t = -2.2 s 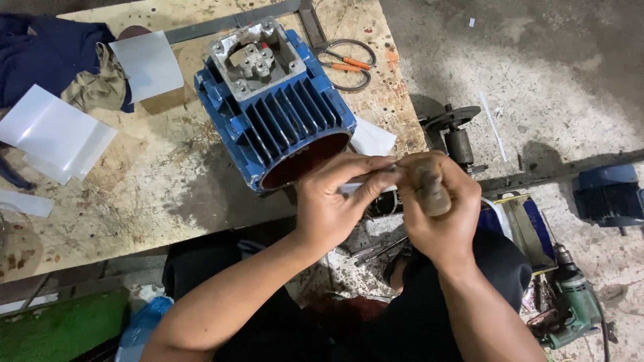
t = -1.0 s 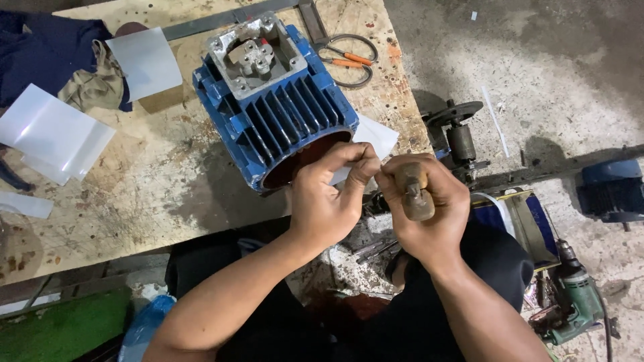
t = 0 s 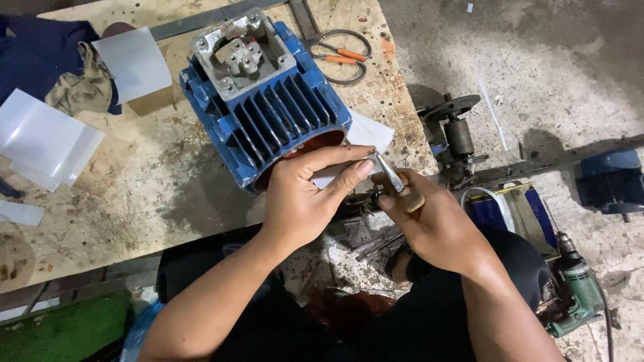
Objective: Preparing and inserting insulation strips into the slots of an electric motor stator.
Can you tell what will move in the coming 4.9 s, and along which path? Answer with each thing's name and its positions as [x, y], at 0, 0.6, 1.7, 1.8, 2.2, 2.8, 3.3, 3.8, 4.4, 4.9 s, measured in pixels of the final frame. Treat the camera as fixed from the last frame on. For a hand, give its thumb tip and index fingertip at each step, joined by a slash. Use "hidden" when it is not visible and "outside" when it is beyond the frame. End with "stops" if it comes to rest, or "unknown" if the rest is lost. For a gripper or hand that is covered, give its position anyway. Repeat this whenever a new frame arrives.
yellow-handled long-nose pliers: [399, 187] [399, 179] [449, 173] [446, 173] [448, 184] [453, 169] [440, 179] [417, 185] [398, 188] [433, 182]
white insulation strip: [344, 171] [345, 170] [366, 184] [365, 184] [357, 186] [359, 179] [348, 178] [349, 174] [347, 167] [359, 177]
left hand: [371, 163]/[371, 150] [372, 162]/[372, 150] [382, 183]/[388, 169] [383, 181]/[387, 168] [380, 175]/[387, 166] [377, 168]/[382, 155] [370, 162]/[376, 158] [366, 156]/[377, 158] [368, 166]/[372, 154] [379, 175]/[388, 166]
right hand: [382, 198]/[379, 189] [376, 187]/[385, 167] [394, 166]/[402, 187] [394, 169]/[396, 187] [390, 176]/[393, 167] [398, 165]/[406, 173] [378, 168]/[388, 169] [382, 173]/[386, 174] [382, 197]/[377, 195] [390, 176]/[394, 190]

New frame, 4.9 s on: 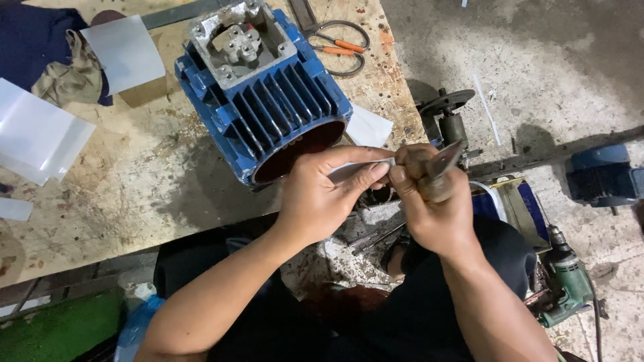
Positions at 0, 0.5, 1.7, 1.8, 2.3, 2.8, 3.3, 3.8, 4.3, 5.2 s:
yellow-handled long-nose pliers: [435, 174] [403, 182] [395, 173] [397, 172] [400, 171] [429, 167] [442, 139] [379, 136] [379, 123] [379, 123]
white insulation strip: [360, 169] [349, 162] [344, 164] [347, 165] [350, 163] [373, 156] [365, 156] [359, 166] [368, 163] [377, 164]
left hand: [381, 167]/[390, 158] [376, 162]/[381, 150] [375, 159]/[374, 147] [378, 159]/[375, 147] [374, 158]/[374, 146] [374, 160]/[361, 142] [364, 152]/[373, 132] [342, 163]/[363, 152] [370, 167]/[379, 148] [375, 170]/[381, 160]
right hand: [391, 168]/[395, 183] [390, 193]/[378, 181] [377, 172]/[380, 162] [379, 171]/[380, 161] [379, 177]/[382, 171] [379, 175]/[390, 176] [405, 141]/[425, 122] [382, 153]/[382, 130] [392, 156]/[399, 146] [387, 155]/[389, 142]

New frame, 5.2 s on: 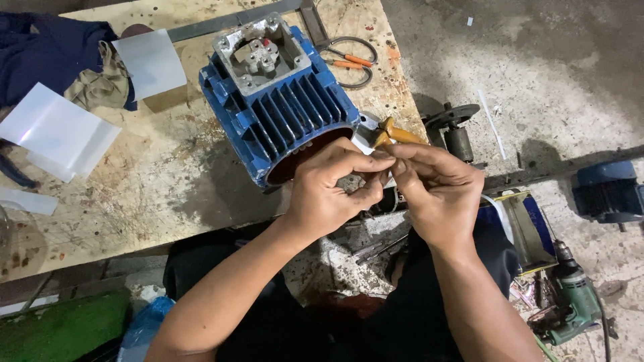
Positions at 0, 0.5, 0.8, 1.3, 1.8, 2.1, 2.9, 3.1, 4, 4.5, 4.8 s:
white insulation strip: [382, 168] [381, 172] [377, 161] [398, 156] [383, 162] [376, 158] [378, 147] [378, 143] [375, 169] [328, 173] hidden
left hand: [381, 173]/[387, 163] [376, 179]/[384, 178] [374, 173]/[378, 155] [381, 177]/[377, 163] [374, 169]/[376, 152] [372, 170]/[374, 154] [373, 174]/[384, 167] [370, 163]/[371, 147] [365, 175]/[365, 152] [238, 95]/[203, 48] [268, 123]/[190, 40]
right hand: [392, 159]/[394, 148] [394, 165]/[379, 163] [392, 156]/[378, 140] [406, 151]/[425, 127] [383, 158]/[391, 154] [386, 159]/[391, 153] [390, 159]/[374, 160] [386, 147]/[395, 135] [361, 188]/[375, 154] [323, 176]/[326, 170] [328, 153]/[330, 153]

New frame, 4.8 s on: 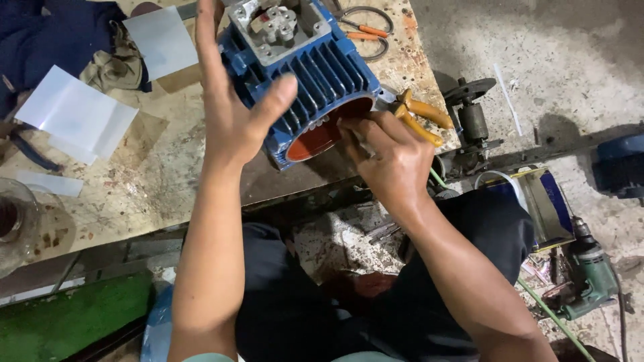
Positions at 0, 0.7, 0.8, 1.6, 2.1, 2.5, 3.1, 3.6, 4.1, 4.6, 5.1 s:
yellow-handled long-nose pliers: [406, 106] [406, 106] [406, 106] [406, 106] [406, 106] [406, 106] [406, 106] [406, 106] [406, 106] [413, 97] [426, 104]
white insulation strip: hidden hidden hidden hidden [341, 133] [340, 130] [337, 120] hidden hidden hidden hidden
left hand: [288, 94]/[209, 7] [311, 139]/[231, 40] [310, 141]/[231, 40] [321, 116]/[242, 54] [329, 114]/[257, 71] [309, 112]/[256, 69] [297, 121]/[255, 71] [294, 118]/[256, 68] [293, 124]/[254, 70] [399, 162]/[416, 143] [399, 162]/[412, 142]
right hand: [347, 125]/[350, 125] [338, 125]/[340, 120] [342, 115]/[348, 116] [353, 116]/[350, 118] [368, 144]/[354, 120] [357, 136]/[346, 122] [351, 138]/[351, 131] [360, 120]/[350, 129] [354, 114]/[362, 115] [397, 117]/[406, 79] [402, 118]/[428, 80]

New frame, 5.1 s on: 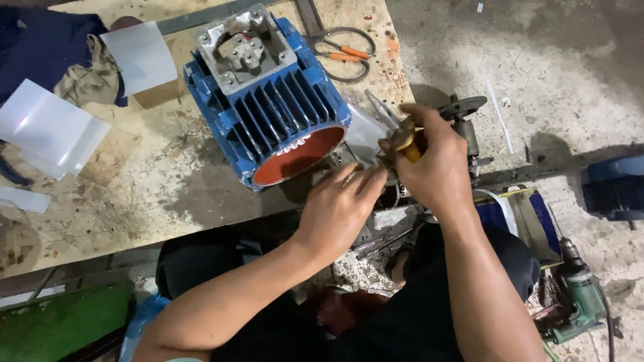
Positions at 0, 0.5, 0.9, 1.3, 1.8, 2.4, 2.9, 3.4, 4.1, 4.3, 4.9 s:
yellow-handled long-nose pliers: [401, 133] [433, 132] [440, 134] [410, 169] [443, 162] [430, 182] [425, 177] [428, 185] [419, 187] [427, 173] [392, 190]
white insulation strip: [366, 146] [380, 147] [394, 139] [366, 163] [360, 172] [354, 176] [349, 173] [344, 170] [341, 176] [347, 170] [340, 170]
left hand: [373, 190]/[385, 171] [373, 172]/[388, 164] [382, 179]/[393, 181] [365, 157]/[365, 140] [372, 163]/[379, 152] [371, 163]/[380, 156] [374, 164]/[377, 161] [370, 157]/[373, 160] [366, 161]/[371, 175] [363, 160]/[365, 158] [365, 167]/[364, 156]
right hand: [376, 146]/[402, 109] [410, 132]/[420, 105] [400, 147]/[409, 119] [376, 173]/[394, 143] [389, 165]/[386, 162] [385, 162]/[406, 188] [380, 165]/[400, 191] [373, 162]/[393, 186] [370, 163]/[393, 195] [377, 180]/[404, 190] [381, 204]/[379, 195]

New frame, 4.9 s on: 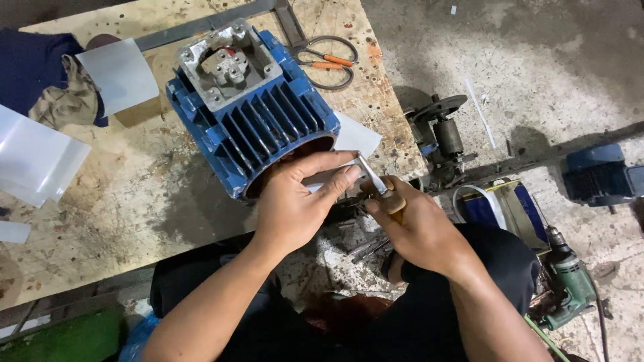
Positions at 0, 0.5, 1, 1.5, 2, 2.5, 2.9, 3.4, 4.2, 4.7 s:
yellow-handled long-nose pliers: [384, 193] [387, 186] [394, 196] [395, 186] [438, 177] [445, 186] [443, 191] [443, 195] [422, 199] [424, 192]
white insulation strip: [332, 177] [333, 176] [340, 190] [345, 175] [378, 169] [382, 187] [362, 195] [363, 200] [363, 191] [363, 177]
left hand: [358, 173]/[355, 163] [367, 172]/[364, 163] [357, 187]/[362, 175] [371, 172]/[369, 154] [376, 173]/[349, 167] [374, 185]/[377, 172] [378, 187]/[386, 177] [381, 186]/[392, 181] [384, 172]/[389, 168] [370, 164]/[377, 167]
right hand: [375, 208]/[372, 199] [371, 192]/[375, 186] [380, 204]/[380, 195] [373, 196]/[374, 184] [385, 186]/[393, 173] [401, 178]/[394, 171] [391, 181]/[387, 182] [398, 176]/[407, 193] [399, 173]/[398, 171] [385, 169]/[391, 167]

